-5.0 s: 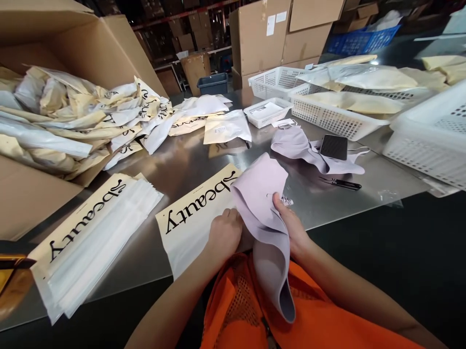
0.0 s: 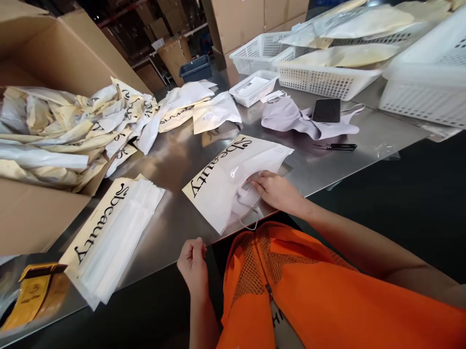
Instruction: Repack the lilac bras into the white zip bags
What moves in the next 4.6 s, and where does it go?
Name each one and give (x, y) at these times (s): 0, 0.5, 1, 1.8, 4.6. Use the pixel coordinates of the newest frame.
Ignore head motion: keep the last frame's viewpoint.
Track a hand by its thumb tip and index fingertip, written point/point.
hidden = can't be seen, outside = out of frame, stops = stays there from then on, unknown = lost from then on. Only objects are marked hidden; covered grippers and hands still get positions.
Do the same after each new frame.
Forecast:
lilac bra: (246, 194) (250, 188) (232, 195) (202, 195) hidden
white and cream zip bag: (233, 176) (233, 181) (221, 185) (193, 209) outside
left hand: (199, 239)/(205, 250) (233, 228)/(232, 243) (213, 235)/(212, 250) (151, 247)/(152, 245) unknown
right hand: (252, 183)/(252, 188) (233, 202)/(231, 202) (226, 194)/(223, 198) (246, 164)/(244, 148) (302, 116)/(302, 114)

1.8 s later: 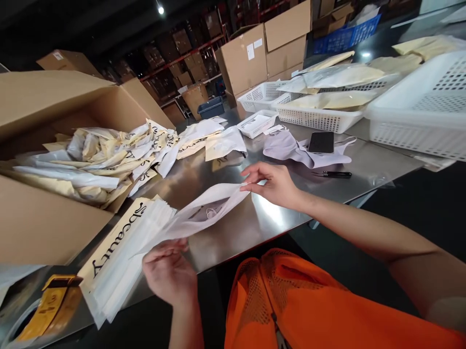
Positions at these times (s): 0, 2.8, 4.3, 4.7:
white and cream zip bag: (197, 215) (374, 90) stops
white and cream zip bag: (225, 143) (225, 143) (193, 204) (203, 225)
right hand: (241, 188)/(241, 176) (296, 149)/(295, 146) unknown

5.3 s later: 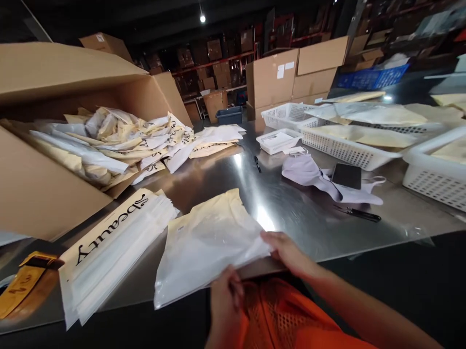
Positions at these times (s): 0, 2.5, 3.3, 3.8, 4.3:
white and cream zip bag: (208, 246) (239, 231) (219, 225) (238, 244) (239, 252)
lilac bra: hidden hidden (235, 233) (246, 218) (254, 107)
left hand: (230, 265)/(231, 283) (221, 249)/(233, 240) (217, 242)/(211, 239) (222, 192)/(235, 195) (208, 128)/(252, 74)

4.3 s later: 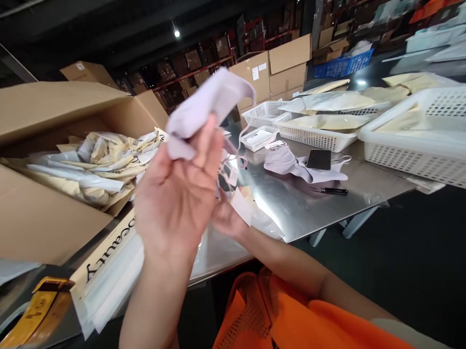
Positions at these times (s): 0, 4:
lilac bra: (210, 121) (237, 213)
left hand: (169, 144)/(187, 109) (238, 248)/(241, 241)
right hand: (237, 184)/(218, 191) (262, 191)/(260, 174)

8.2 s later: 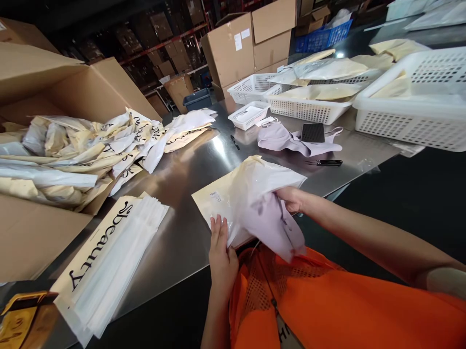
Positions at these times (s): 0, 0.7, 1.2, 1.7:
white and cream zip bag: (244, 194) (268, 191) (253, 210) (243, 210)
left hand: (224, 245)/(225, 218) (255, 244)/(252, 220) (217, 255)/(225, 235) (208, 258)/(218, 241)

